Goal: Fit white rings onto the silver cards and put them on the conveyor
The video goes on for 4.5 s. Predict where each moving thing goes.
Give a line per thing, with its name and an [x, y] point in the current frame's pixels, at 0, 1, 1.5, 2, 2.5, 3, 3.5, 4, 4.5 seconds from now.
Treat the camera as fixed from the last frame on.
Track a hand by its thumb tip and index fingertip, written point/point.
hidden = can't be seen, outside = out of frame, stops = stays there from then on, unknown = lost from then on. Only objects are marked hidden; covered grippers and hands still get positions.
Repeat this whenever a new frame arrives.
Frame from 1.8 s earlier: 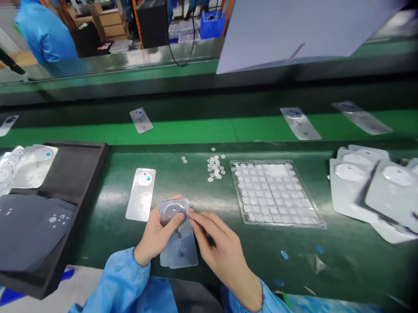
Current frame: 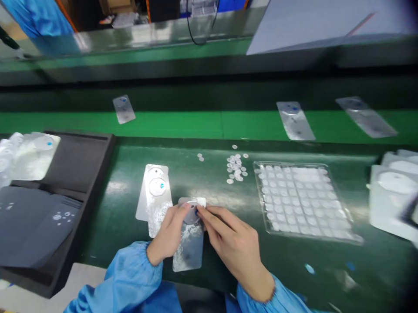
silver card: [189, 235] [190, 236] [284, 228] outside stops
silver card: [124, 109] [124, 109] [90, 102] [139, 93] [203, 286] [204, 274] [203, 270] [203, 262] [199, 251]
left hand: [188, 205]/[193, 207] [208, 205]/[207, 203] [129, 101]/[120, 90] [160, 107]/[157, 114] [212, 231]/[207, 205] [199, 223]/[209, 211] [197, 221]/[206, 210] [199, 221]/[208, 211] [208, 224]/[208, 209]

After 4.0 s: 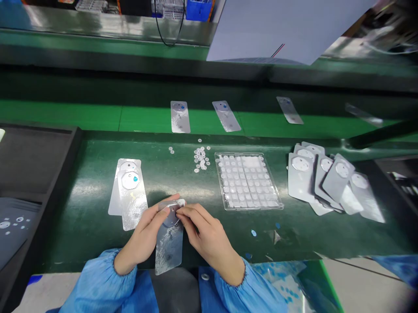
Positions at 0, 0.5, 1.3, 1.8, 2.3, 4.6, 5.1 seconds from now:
silver card: [170, 237] [168, 230] [172, 234] [173, 235] hidden [324, 171] [324, 171]
silver card: [180, 116] [180, 116] [180, 116] [180, 116] [137, 105] [195, 229] [182, 227]
left hand: [170, 207]/[178, 198] [178, 209]/[178, 196] [170, 205]/[177, 193] [186, 207]/[177, 192] [177, 128]/[163, 111] [184, 195]/[182, 187] [176, 196]/[170, 183]
right hand: [182, 215]/[174, 213] [184, 217]/[174, 209] [185, 213]/[178, 214] [344, 297]/[349, 309] unknown

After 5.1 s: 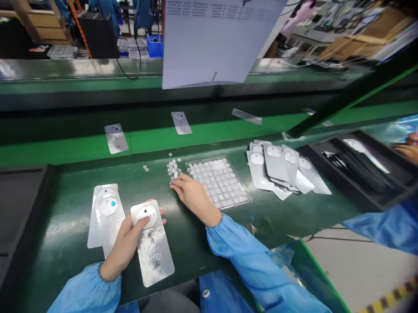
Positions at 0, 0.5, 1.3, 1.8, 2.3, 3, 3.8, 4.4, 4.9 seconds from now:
silver card: [152, 243] [146, 232] [139, 235] [140, 236] [138, 237] [140, 239] [133, 242] [142, 240] [75, 167]
small white ring: [172, 183] [158, 206] [155, 215] [156, 219] [155, 215] [151, 220] [148, 221] hidden hidden
left hand: [153, 214]/[151, 201] [149, 215]/[153, 205] [153, 219]/[156, 213] [154, 222]/[158, 215] [154, 221]/[157, 213] [157, 227]/[149, 197] [148, 223]/[129, 191] [150, 216]/[141, 195] [95, 154]/[83, 145]
right hand: [172, 186]/[169, 188] [158, 201]/[162, 212] [149, 214]/[159, 229] [150, 221]/[156, 225] [151, 216]/[154, 220] [151, 220]/[155, 227] [144, 222]/[159, 220] [146, 226]/[149, 223] [162, 222]/[160, 221]

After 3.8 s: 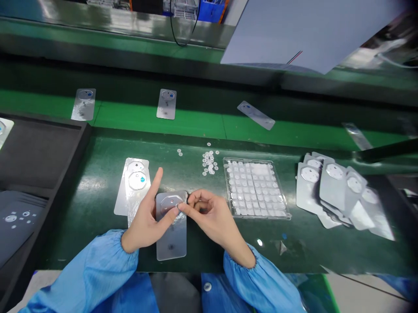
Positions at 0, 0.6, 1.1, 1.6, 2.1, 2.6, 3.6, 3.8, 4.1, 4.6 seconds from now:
silver card: [171, 226] [177, 226] [116, 130] [96, 115] [70, 97] stops
silver card: [84, 104] [84, 104] [84, 104] [93, 80] [160, 222] [164, 224] [163, 223] [165, 225] [163, 228] [168, 223]
left hand: [179, 208]/[161, 170] [182, 202]/[169, 176] [134, 121]/[122, 107] [131, 107]/[125, 106] [168, 202]/[165, 197] [173, 204]/[172, 210] [157, 192]/[168, 197] [160, 192]/[167, 194] [157, 192]/[165, 193] [166, 200]/[148, 174]
right hand: [177, 206]/[188, 207] [178, 211]/[176, 207] [190, 210]/[184, 207] [181, 203]/[172, 198] [168, 228]/[173, 244] [181, 212]/[170, 204] unknown

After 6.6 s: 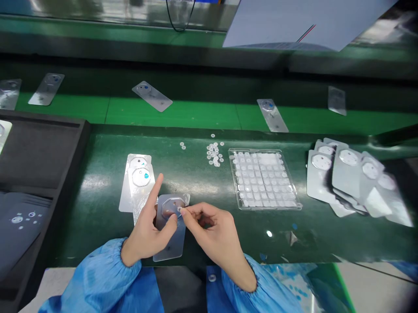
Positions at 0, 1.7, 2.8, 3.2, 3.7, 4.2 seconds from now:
silver card: [170, 228] [36, 81] stops
silver card: [47, 89] [102, 96] [181, 228] [177, 226] [176, 222] [194, 231]
left hand: [176, 215]/[161, 176] [108, 114]/[105, 114] [185, 206]/[183, 209] [174, 202]/[176, 209] [171, 194]/[180, 196] [182, 200]/[185, 193]
right hand: [182, 210]/[183, 219] [175, 193]/[163, 192] [194, 211]/[180, 202] [189, 206]/[182, 205] unknown

